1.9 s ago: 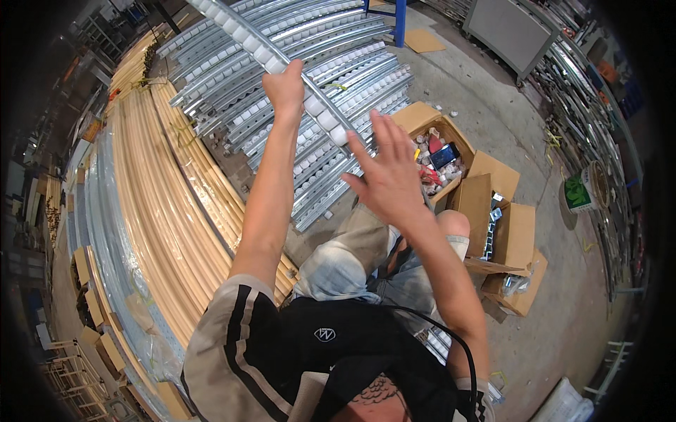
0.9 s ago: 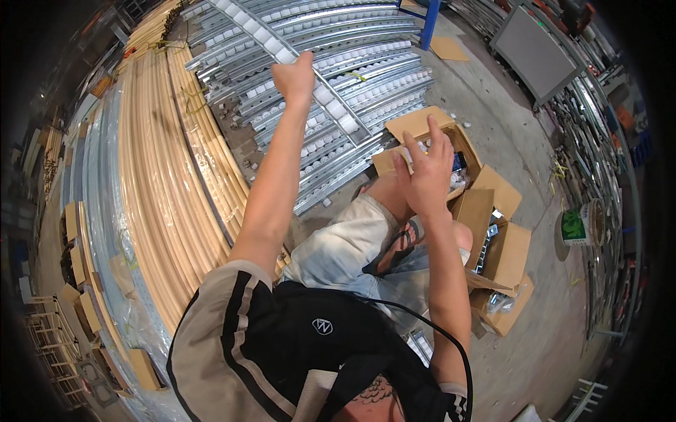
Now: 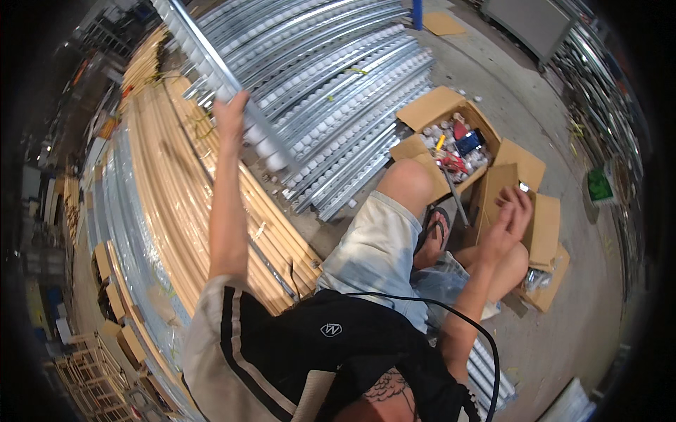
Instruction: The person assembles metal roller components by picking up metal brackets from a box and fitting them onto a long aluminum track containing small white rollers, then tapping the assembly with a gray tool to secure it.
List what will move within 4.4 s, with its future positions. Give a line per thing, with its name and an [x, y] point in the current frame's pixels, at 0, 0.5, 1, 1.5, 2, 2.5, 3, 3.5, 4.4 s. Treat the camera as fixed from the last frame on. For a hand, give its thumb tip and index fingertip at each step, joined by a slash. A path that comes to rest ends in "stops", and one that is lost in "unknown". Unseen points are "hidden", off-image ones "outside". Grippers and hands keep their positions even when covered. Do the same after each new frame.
metal track with white rollers: [220, 79] [325, 201] [336, 217] [378, 186] [390, 169] [388, 172] [384, 174] [377, 180] [388, 175]
yellow-handled screwdriver: [439, 143] [439, 143] [439, 143] [441, 146] [466, 161] [458, 157] [453, 166] [452, 182] [467, 176]
white plastic roller: hidden hidden hidden [426, 175] [429, 171] [430, 172] [431, 172] [430, 174] [393, 139]
left hand: [244, 94]/[242, 89] [283, 253]/[279, 236] [277, 255]/[280, 240] [348, 216]/[346, 198] [405, 196]/[398, 185] stops
right hand: [510, 204]/[508, 191] [538, 193]/[530, 192] [468, 159]/[467, 165] [434, 150]/[439, 154] [467, 172]/[468, 168] [466, 172]/[465, 169] [463, 185]/[457, 176] [454, 198]/[455, 189] [469, 191]/[472, 187]

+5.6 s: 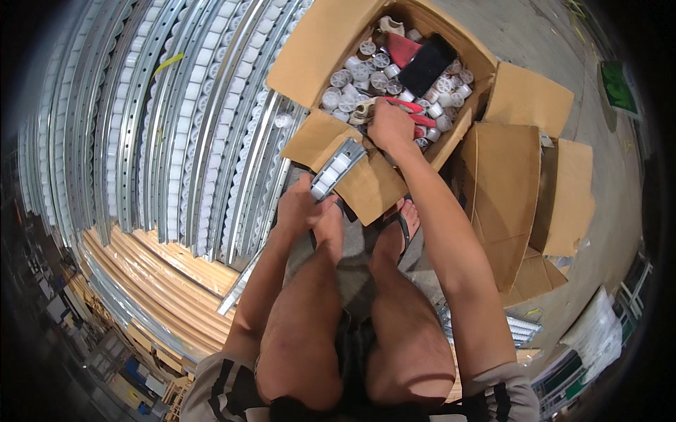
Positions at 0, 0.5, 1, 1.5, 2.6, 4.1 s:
metal track with white rollers: [296, 209] [310, 206] [310, 206] [310, 206] [310, 206] [256, 221]
white plastic roller with axle pin: hidden [384, 120] [376, 124] [351, 129] [352, 156] [351, 147]
left hand: [332, 198]/[312, 183] [337, 169]/[320, 138] [376, 135]/[370, 110] [333, 123]/[351, 116] [349, 153]/[354, 143] [350, 166]/[345, 142]
right hand: [376, 124]/[381, 112] [396, 117]/[385, 109] [394, 114]/[382, 113] [397, 114]/[388, 111] [361, 172]/[359, 149] [367, 153]/[362, 144]

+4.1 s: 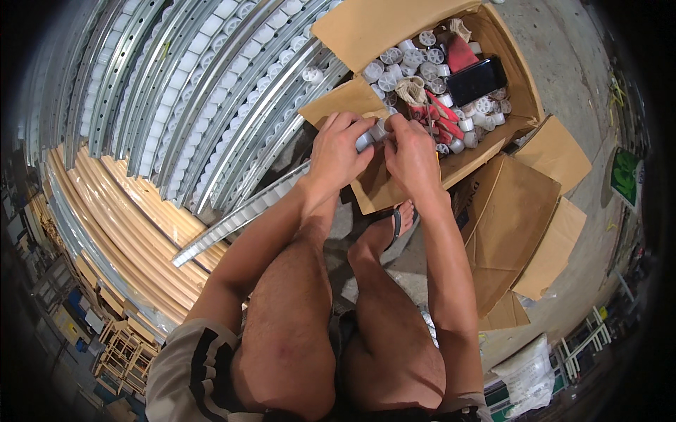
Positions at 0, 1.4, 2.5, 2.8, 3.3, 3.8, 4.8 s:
metal track with white rollers: [280, 190] [253, 179] [265, 179] [272, 181] [293, 183] [312, 181] [395, 159]
white plastic roller with axle pin: [378, 130] [384, 132] [383, 134] [383, 134] [380, 133] [373, 130] [359, 125]
left hand: [369, 148]/[373, 122] [378, 146]/[374, 130] [380, 155]/[374, 129] [373, 163]/[359, 128] [360, 161]/[349, 135] [356, 159]/[345, 134] [353, 153]/[338, 128]
right hand: [392, 142]/[393, 131] [395, 144]/[402, 141] [392, 135]/[397, 131] [418, 135]/[421, 135] [401, 144]/[391, 118] [381, 132]/[378, 129] [521, 192]/[526, 205]

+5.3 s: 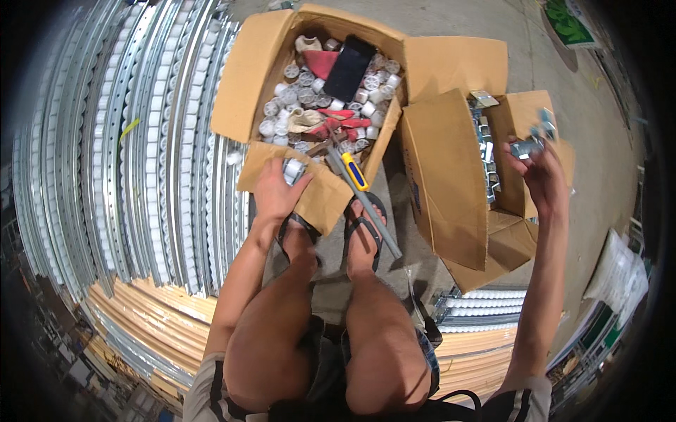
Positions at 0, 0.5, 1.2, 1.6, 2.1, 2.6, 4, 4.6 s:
metal track with white rollers: [287, 179] [279, 195] [281, 205] [285, 203] [275, 193] [261, 190] [268, 197] [269, 197]
metal end bracket: [525, 148] [310, 157] [304, 162] [304, 161] [330, 153] [313, 181] [321, 155] [327, 161]
white plastic roller with axle pin: [295, 167] [285, 183] [287, 193] [289, 191] [278, 184] [264, 181] [273, 185] [274, 185]
left hand: [307, 176]/[282, 162] [296, 194]/[276, 184] [299, 206]/[271, 190] [301, 202]/[275, 184] [293, 196]/[284, 184] [280, 201]/[279, 174] [284, 213]/[288, 182] [287, 208]/[286, 182]
right hand: [530, 148]/[521, 137] [317, 176]/[303, 146] [303, 165]/[295, 148] [303, 166]/[295, 149] [339, 128]/[335, 129] [328, 165]/[320, 160] [343, 143]/[329, 165] [337, 147]/[334, 159]

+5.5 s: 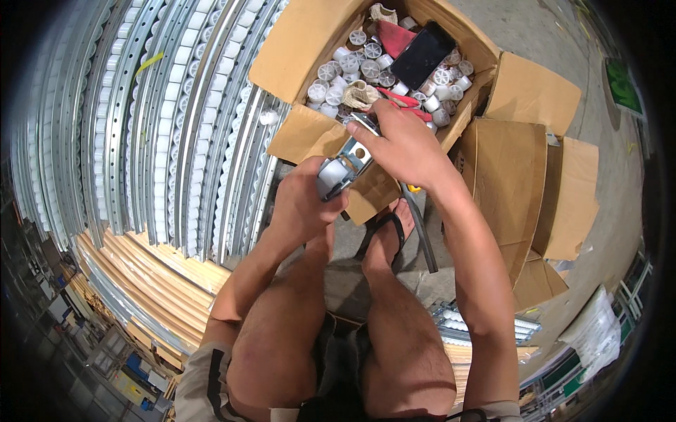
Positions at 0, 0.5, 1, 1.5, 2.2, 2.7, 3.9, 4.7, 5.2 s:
metal track with white rollers: [328, 183] [332, 183] [329, 181] [331, 179] [327, 175] [325, 173] [325, 170] stops
hammer with gray metal handle: [413, 208] [413, 208] [413, 208] [413, 208] [413, 208] [413, 208] [420, 154] stops
left hand: [346, 191]/[332, 169] [354, 189]/[333, 165] [355, 189]/[331, 165] [357, 186]/[324, 165] [359, 181]/[324, 140] [352, 173]/[328, 142] [351, 168]/[322, 147] stops
right hand: [353, 127]/[380, 126] [351, 131]/[377, 120] [357, 132]/[385, 126] [353, 129]/[382, 123] [351, 125]/[376, 123] [363, 150]/[381, 113] [445, 214]/[438, 214] [477, 205]/[475, 197] [479, 201]/[479, 187]

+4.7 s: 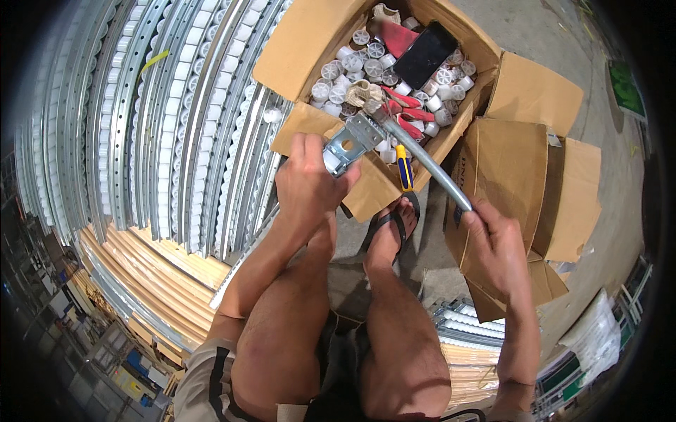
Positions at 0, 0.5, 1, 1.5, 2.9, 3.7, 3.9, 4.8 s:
metal track with white rollers: [328, 165] [330, 166] [332, 165] [332, 165] [285, 208] [276, 213] [275, 212] [277, 206]
hammer with gray metal handle: [420, 155] [416, 155] [468, 127] [480, 105] [436, 141] [423, 159] [452, 130] [453, 129]
metal end bracket: [354, 140] [353, 143] [355, 139] [354, 139] [370, 118] [362, 131] [364, 136] [363, 122]
left hand: [351, 166]/[325, 147] [351, 167]/[325, 148] [350, 168]/[326, 147] [347, 171]/[326, 149] [289, 222]/[275, 204] [277, 228]/[263, 211] [276, 224]/[262, 206] [281, 218]/[266, 200]
right hand: [477, 203]/[476, 195] [479, 200]/[479, 186] [483, 199]/[481, 188] [485, 191]/[486, 176] [491, 178]/[499, 187] [477, 202]/[486, 205] [469, 201]/[479, 206] [472, 200]/[475, 216]

